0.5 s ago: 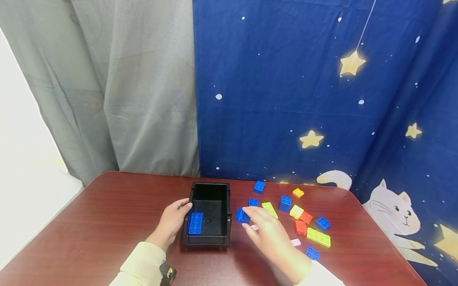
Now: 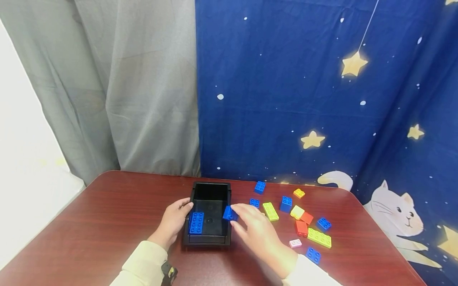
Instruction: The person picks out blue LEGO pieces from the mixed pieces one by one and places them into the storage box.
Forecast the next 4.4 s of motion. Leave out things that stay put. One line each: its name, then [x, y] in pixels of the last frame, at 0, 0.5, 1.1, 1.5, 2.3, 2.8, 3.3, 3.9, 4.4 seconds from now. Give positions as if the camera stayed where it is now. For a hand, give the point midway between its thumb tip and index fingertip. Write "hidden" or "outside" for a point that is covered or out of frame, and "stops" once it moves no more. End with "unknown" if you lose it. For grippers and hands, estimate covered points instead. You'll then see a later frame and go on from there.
small blue LEGO brick: [230, 214] [223, 210] [216, 205] [210, 206] [201, 206] [199, 206] [198, 207] [198, 210] [198, 212]
right hand: [227, 217] [219, 212] [211, 207] [204, 207] [196, 204] [194, 205] [192, 205] [191, 207] [192, 209]

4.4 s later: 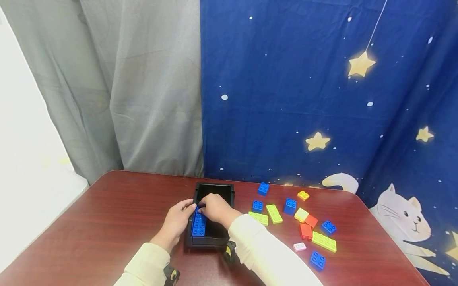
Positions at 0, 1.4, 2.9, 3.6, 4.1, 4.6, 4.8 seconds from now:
right hand: [194, 210] [194, 207] [228, 223] [250, 242] [270, 255] [291, 258] [297, 258]

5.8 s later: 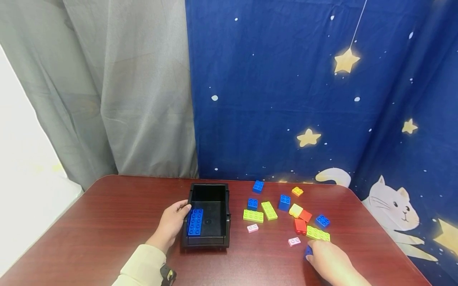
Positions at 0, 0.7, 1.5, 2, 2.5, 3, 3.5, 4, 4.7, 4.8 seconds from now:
small blue LEGO brick: [310, 252] [310, 253] [305, 249] [276, 227] [247, 209] [218, 203] [205, 197] [200, 196] stops
right hand: [303, 258] [303, 257] [297, 253] [270, 229] [240, 210] [213, 204] [199, 197] [194, 197] stops

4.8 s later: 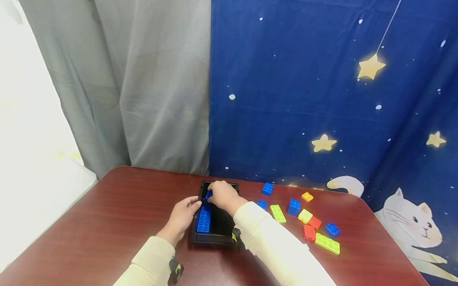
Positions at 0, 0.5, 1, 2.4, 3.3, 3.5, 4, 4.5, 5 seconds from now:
right hand: [203, 196] [203, 201] [202, 202] [202, 204] [202, 200] [204, 200] [215, 196] [227, 195] [244, 198]

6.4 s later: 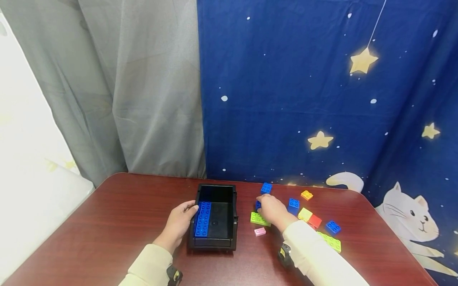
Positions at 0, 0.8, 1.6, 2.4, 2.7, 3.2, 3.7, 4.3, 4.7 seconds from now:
small blue LEGO brick: [259, 205] [259, 205] [258, 203] [257, 200] [254, 200] [250, 202] [238, 209] [219, 220] [215, 224]
right hand: [254, 206] [254, 207] [253, 204] [251, 200] [249, 200] [245, 203] [232, 210] [212, 221] [208, 224]

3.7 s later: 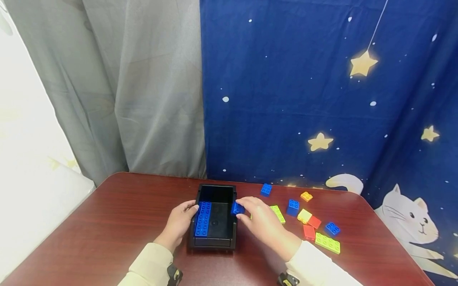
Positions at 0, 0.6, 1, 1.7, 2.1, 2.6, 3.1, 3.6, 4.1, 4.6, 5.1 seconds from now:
small blue LEGO brick: [238, 209] [219, 220] [215, 223] [212, 229] [212, 229] [213, 231] stops
right hand: [232, 210] [212, 221] [208, 224] [206, 231] [205, 232] [206, 234] [206, 235] [209, 236] [209, 235] [209, 233] [211, 227]

